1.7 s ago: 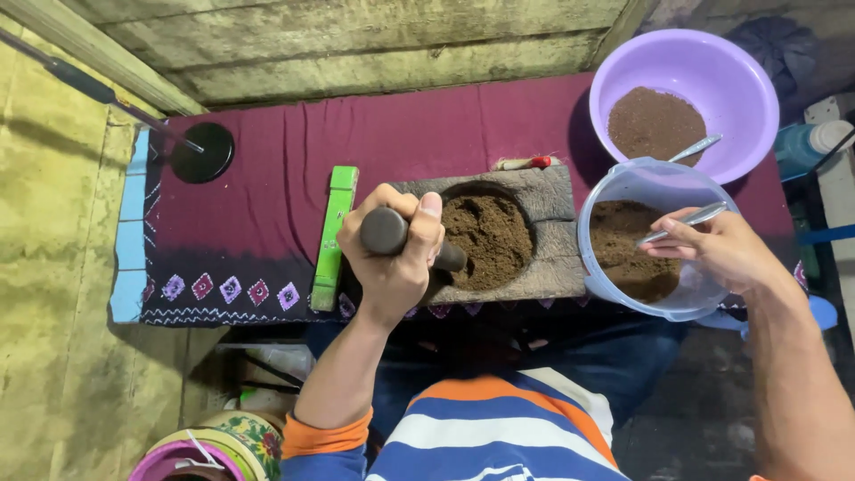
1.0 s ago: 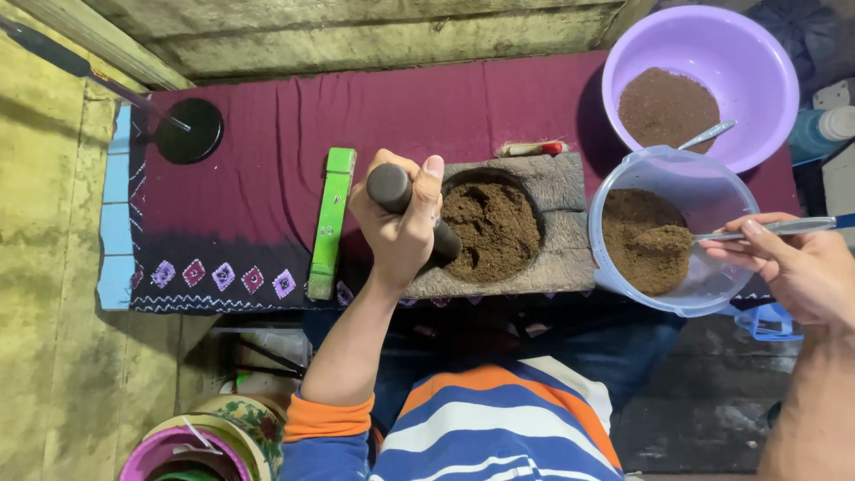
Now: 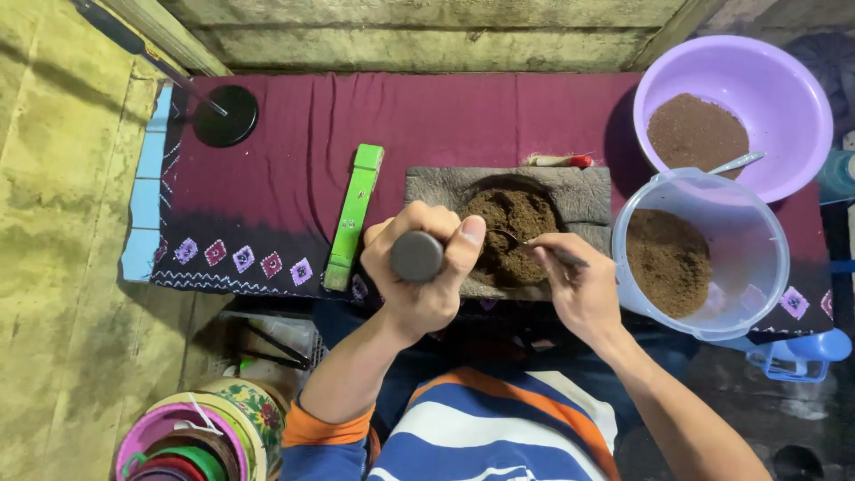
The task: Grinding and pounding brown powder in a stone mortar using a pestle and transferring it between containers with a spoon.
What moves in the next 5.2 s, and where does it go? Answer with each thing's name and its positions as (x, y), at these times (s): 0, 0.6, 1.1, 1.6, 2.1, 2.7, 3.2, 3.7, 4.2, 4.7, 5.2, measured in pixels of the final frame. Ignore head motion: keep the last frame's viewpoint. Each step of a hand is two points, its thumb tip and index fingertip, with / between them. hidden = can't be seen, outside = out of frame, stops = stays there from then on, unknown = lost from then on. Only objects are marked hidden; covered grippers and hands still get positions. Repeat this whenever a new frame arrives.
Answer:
dark cylindrical pestle: (434, 257) (459, 235) (465, 238) (466, 242) (472, 240) (468, 250) (443, 264) (457, 242) (475, 242) (521, 234) (496, 249)
metal spoon: (537, 247) (733, 239) (652, 247) (678, 245) (735, 259) (778, 251) (579, 229) (634, 239) (687, 224) (658, 234) (686, 258)
left hand: (474, 217)/(454, 255) (455, 198)/(439, 220) (454, 212)/(435, 233) (459, 204)/(443, 234) (489, 200)/(465, 235) (504, 223)/(479, 249) (459, 242)/(439, 280) (466, 213)/(451, 239) (495, 223)/(479, 241) (557, 215)/(532, 239) (526, 212)/(502, 250)
right hand: (535, 249)/(528, 248) (746, 230)/(735, 233) (659, 255)/(636, 258) (675, 236)/(660, 246) (747, 245)/(726, 254) (797, 234)/(768, 239) (579, 222)/(563, 226) (645, 244)/(632, 238) (697, 215)/(688, 217) (645, 233)/(640, 243) (686, 248)/(667, 255)

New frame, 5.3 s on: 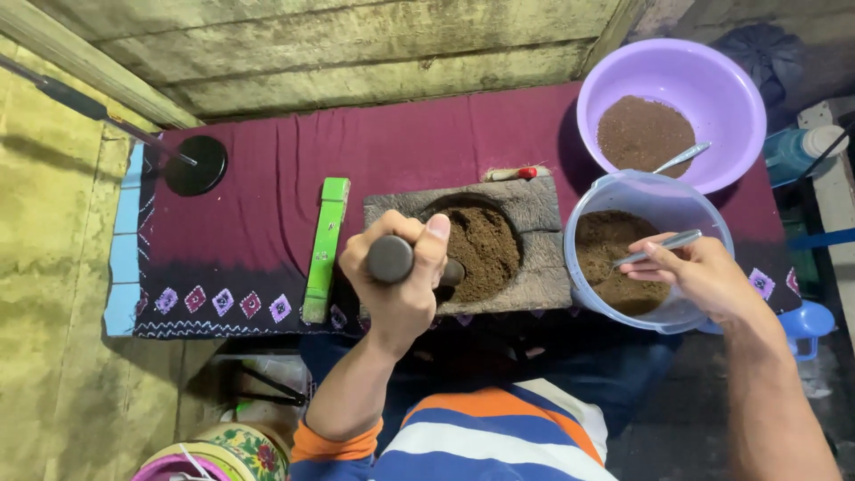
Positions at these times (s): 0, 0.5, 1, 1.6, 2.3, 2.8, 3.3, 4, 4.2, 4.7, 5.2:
dark cylindrical pestle: (418, 265) (423, 216) (404, 233) (373, 256) (391, 253) (407, 251) (406, 251) (425, 253) (462, 240) (419, 244) (382, 273)
metal spoon: (644, 254) (700, 251) (719, 235) (506, 251) (689, 223) (608, 247) (620, 249) (656, 244) (667, 248) (707, 245) (569, 223)
left hand: (441, 219)/(427, 264) (451, 162)/(441, 194) (419, 197)/(409, 223) (377, 211)/(383, 261) (397, 223)/(380, 251) (413, 224)/(399, 253) (414, 218)/(398, 246) (456, 213)/(442, 244) (500, 209)/(479, 230) (422, 205)/(409, 229) (352, 239)/(345, 264)
right hand: (644, 243)/(629, 253) (712, 239)/(692, 245) (741, 219)/(719, 226) (507, 255)/(498, 249) (715, 222)/(708, 219) (611, 244)/(605, 247) (617, 240)/(609, 249) (656, 231)/(648, 240) (677, 235)/(668, 243) (725, 225)/(709, 233) (579, 206)/(578, 214)

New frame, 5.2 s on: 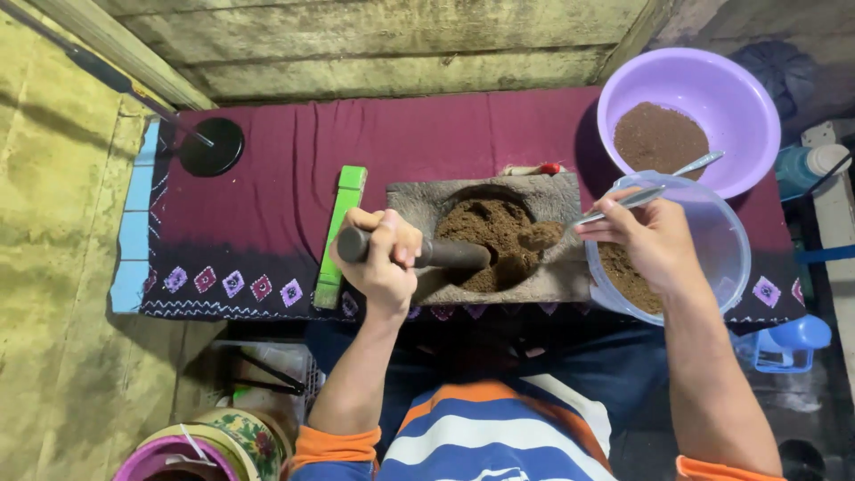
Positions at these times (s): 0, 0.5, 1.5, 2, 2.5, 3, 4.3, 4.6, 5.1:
dark cylindrical pestle: (418, 251) (433, 239) (459, 230) (453, 216) (475, 177) (465, 208) (451, 217) (453, 228) (463, 217)
metal spoon: (592, 218) (536, 229) (636, 248) (647, 241) (650, 240) (681, 238) (576, 217) (688, 223) (660, 244)
left hand: (391, 216)/(382, 241) (467, 207)/(449, 243) (470, 205)/(454, 227) (450, 172)/(426, 207) (485, 130)/(477, 157) (472, 177)/(456, 204) (451, 176)/(451, 211) (464, 200)/(447, 225) (468, 190)/(451, 215)
right hand: (602, 201)/(600, 209) (539, 231)/(532, 227) (649, 252)/(628, 255) (637, 238)/(629, 249) (649, 232)/(639, 242) (701, 217)/(686, 229) (586, 224)/(575, 217) (718, 217)/(704, 219) (665, 237)/(660, 237)

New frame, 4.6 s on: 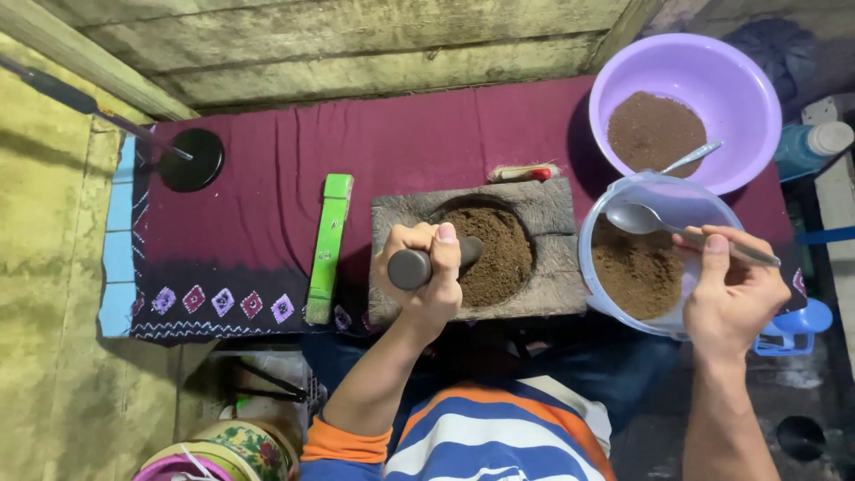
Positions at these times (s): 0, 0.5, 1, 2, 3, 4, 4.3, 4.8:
dark cylindrical pestle: (438, 261) (448, 250) (455, 255) (426, 283) (408, 288) (438, 211) (444, 216) (442, 227)
metal spoon: (688, 237) (658, 248) (634, 252) (690, 250) (580, 225) (746, 249) (658, 231) (634, 253)
left hand: (448, 231)/(432, 258) (451, 222)/(436, 247) (457, 222)/(453, 259) (437, 246)/(425, 274) (411, 249)/(407, 293) (456, 165)/(444, 193) (456, 180)/(438, 207) (452, 195)/(434, 222)
right hand: (720, 231)/(705, 231) (663, 241)/(658, 240) (634, 237)/(624, 250) (720, 233)/(698, 240) (601, 210)/(587, 212) (787, 253)/(772, 248) (665, 225)/(656, 224) (638, 240)/(627, 252)

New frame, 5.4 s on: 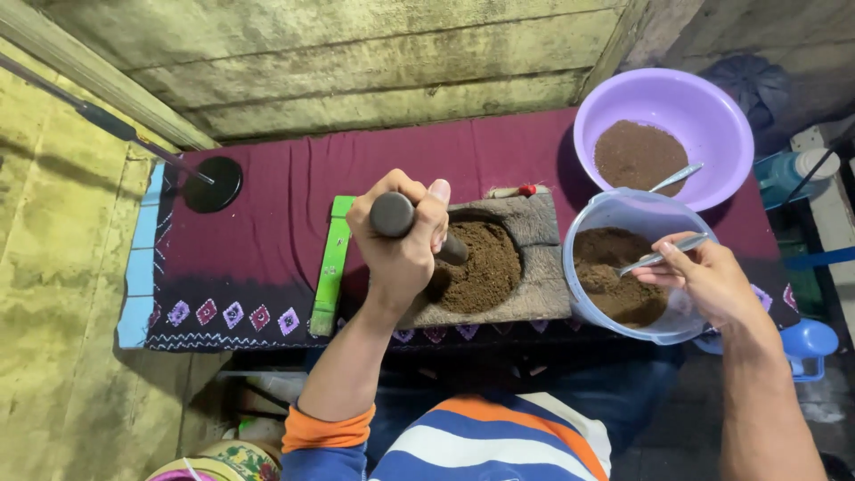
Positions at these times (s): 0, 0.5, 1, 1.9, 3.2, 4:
dark cylindrical pestle: (423, 234) (468, 209) (466, 234) (426, 251) (440, 261) (469, 211)
metal spoon: (645, 262) (692, 263) (694, 251) (516, 249) (618, 264) (640, 261)
left hand: (443, 188)/(429, 226) (496, 162)/(484, 185) (490, 199)/(473, 222) (436, 210)/(429, 248) (456, 225)/(447, 265) (503, 168)/(487, 199)
right hand: (661, 241)/(658, 248) (719, 248)/(706, 251) (722, 234)/(711, 235) (514, 251)/(505, 243) (619, 250)/(613, 261) (653, 241)/(635, 256)

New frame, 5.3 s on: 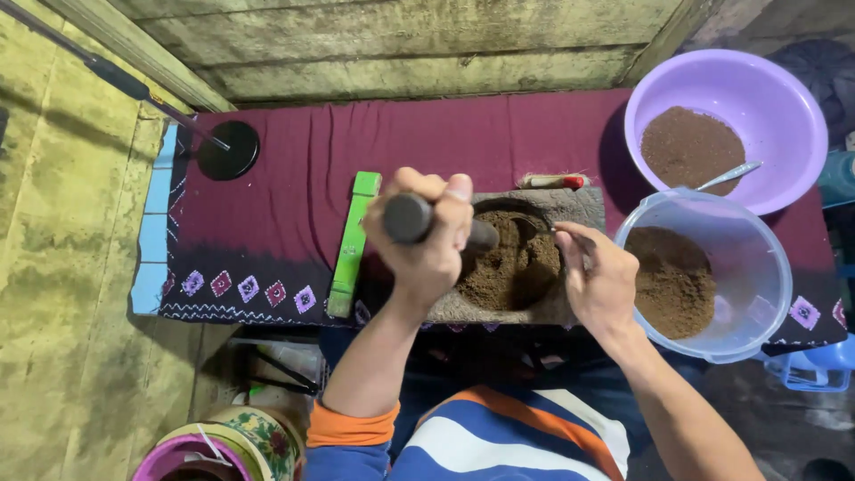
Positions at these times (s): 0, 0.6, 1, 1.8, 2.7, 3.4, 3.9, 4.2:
dark cylindrical pestle: (445, 227) (467, 223) (475, 232) (470, 237) (461, 246) (461, 247) stops
metal spoon: (558, 237) (752, 262) (675, 251) (732, 298) (581, 325) (559, 314) (566, 321) (566, 322)
left hand: (466, 181)/(454, 214) (489, 188)/(468, 220) (492, 202)/(471, 232) (486, 211)/(467, 238) (479, 228)/(459, 252) (478, 229)/(458, 253) (479, 234)/(459, 258) (478, 236)/(456, 261)
right hand: (561, 233)/(554, 226) (787, 258)/(769, 261) (681, 245)/(674, 243) (760, 316)/(745, 300) (582, 330)/(573, 314) (562, 340)/(554, 320) (566, 364)/(559, 351) (570, 369)/(563, 353)

